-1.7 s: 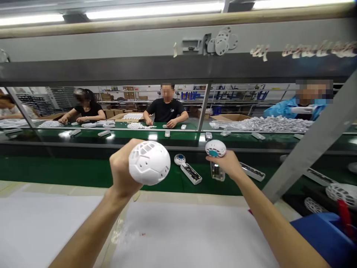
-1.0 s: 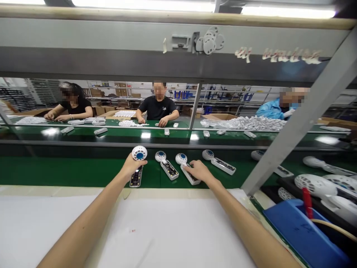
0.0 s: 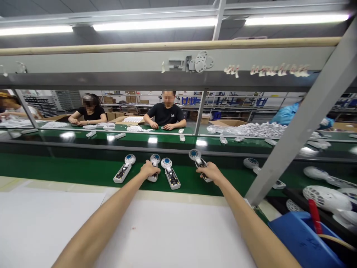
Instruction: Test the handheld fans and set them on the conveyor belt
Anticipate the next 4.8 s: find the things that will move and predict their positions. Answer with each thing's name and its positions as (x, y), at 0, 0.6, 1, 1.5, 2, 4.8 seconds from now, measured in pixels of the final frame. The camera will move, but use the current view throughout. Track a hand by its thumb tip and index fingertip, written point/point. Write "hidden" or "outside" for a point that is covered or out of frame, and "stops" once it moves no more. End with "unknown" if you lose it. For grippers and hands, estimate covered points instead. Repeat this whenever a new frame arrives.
white handheld fan: (154, 167) (138, 141) (143, 144) (144, 144) (144, 144) hidden
white handheld fan: (197, 159) (171, 140) (165, 147) (165, 147) (163, 147) (200, 165)
left hand: (160, 165)/(155, 165) (158, 155)/(153, 138) (159, 159)/(153, 137) (158, 160)/(153, 138) (159, 165)/(153, 138) unknown

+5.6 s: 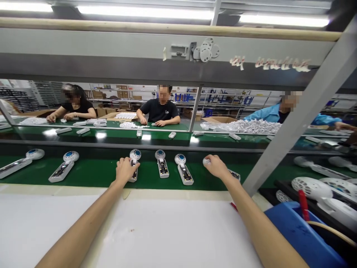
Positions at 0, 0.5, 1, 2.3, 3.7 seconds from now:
white handheld fan: (134, 164) (25, 153) stops
white handheld fan: (162, 164) (162, 164) (141, 161) (141, 145) (146, 145)
white handheld fan: (220, 168) (208, 171) (200, 152) (189, 145) (189, 147)
left hand: (138, 163)/(132, 160) (149, 164)/(144, 165) (151, 170)/(143, 169) (162, 156)/(154, 138) (163, 159)/(154, 135)
right hand: (205, 164)/(205, 160) (210, 177)/(213, 175) (195, 158)/(199, 155) (186, 160)/(186, 139) (185, 164)/(185, 138)

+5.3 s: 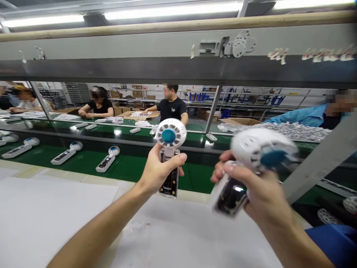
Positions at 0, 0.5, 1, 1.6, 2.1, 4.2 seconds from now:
white handheld fan: (170, 156) (141, 146) (152, 156) (159, 164) (151, 164) (96, 155)
white handheld fan: (248, 170) (243, 166) (237, 163) (205, 169) (128, 161) (128, 161)
white handheld fan: hidden hidden (254, 171) (254, 171) (221, 167) (159, 139)
white handheld fan: hidden hidden (298, 173) (298, 173) (298, 173) (227, 171)
left hand: (186, 154)/(178, 147) (157, 139)/(152, 140) unknown

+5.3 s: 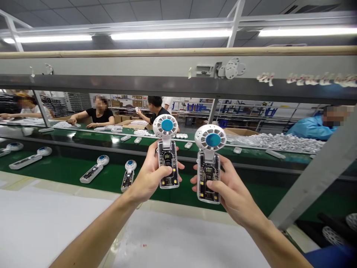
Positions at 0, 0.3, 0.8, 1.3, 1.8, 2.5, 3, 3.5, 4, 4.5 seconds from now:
white handheld fan: (167, 151) (172, 153) (176, 157) (175, 158) (177, 160) (153, 162) (89, 157) (157, 170) (154, 173) (148, 169)
white handheld fan: (209, 162) (208, 165) (209, 165) (210, 165) (211, 166) hidden hidden (224, 173) (213, 182) (194, 182)
left hand: (175, 166)/(169, 144) (179, 170)/(171, 145) (183, 174)/(175, 147) (184, 174)/(175, 148) (184, 178)/(176, 150) (166, 162)/(160, 160) (133, 145)/(130, 149) (167, 163)/(162, 161) (166, 170)/(161, 167) (153, 167)/(149, 166)

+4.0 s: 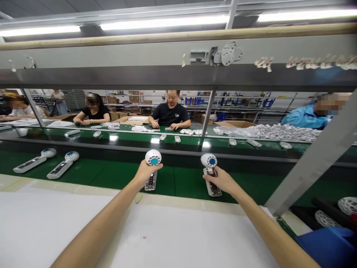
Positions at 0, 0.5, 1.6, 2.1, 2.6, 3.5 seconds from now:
white handheld fan: (152, 168) (146, 164) (127, 164) (119, 160) (92, 169) (60, 162)
white handheld fan: (211, 173) (192, 174) (148, 171) (148, 171) (148, 171) (121, 169)
left hand: (163, 164)/(159, 161) (151, 162)/(147, 162) (143, 162)/(141, 157) (134, 159)/(133, 154) (138, 159)/(139, 155) (139, 160)/(141, 156)
right hand: (205, 175)/(207, 172) (196, 181)/(196, 181) (157, 152)/(151, 152) outside/(281, 5) (237, 46)/(250, 35) (238, 38)/outside

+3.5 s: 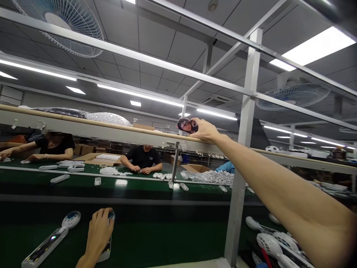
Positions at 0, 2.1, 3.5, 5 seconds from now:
white handheld fan: (107, 234) (75, 227) stops
left hand: (111, 217)/(112, 211) (133, 238)/(137, 235) (148, 258)/outside (148, 256)/outside
right hand: (189, 136)/(191, 121) (166, 220)/(165, 227) (161, 259)/(169, 265) (177, 232)/(179, 234)

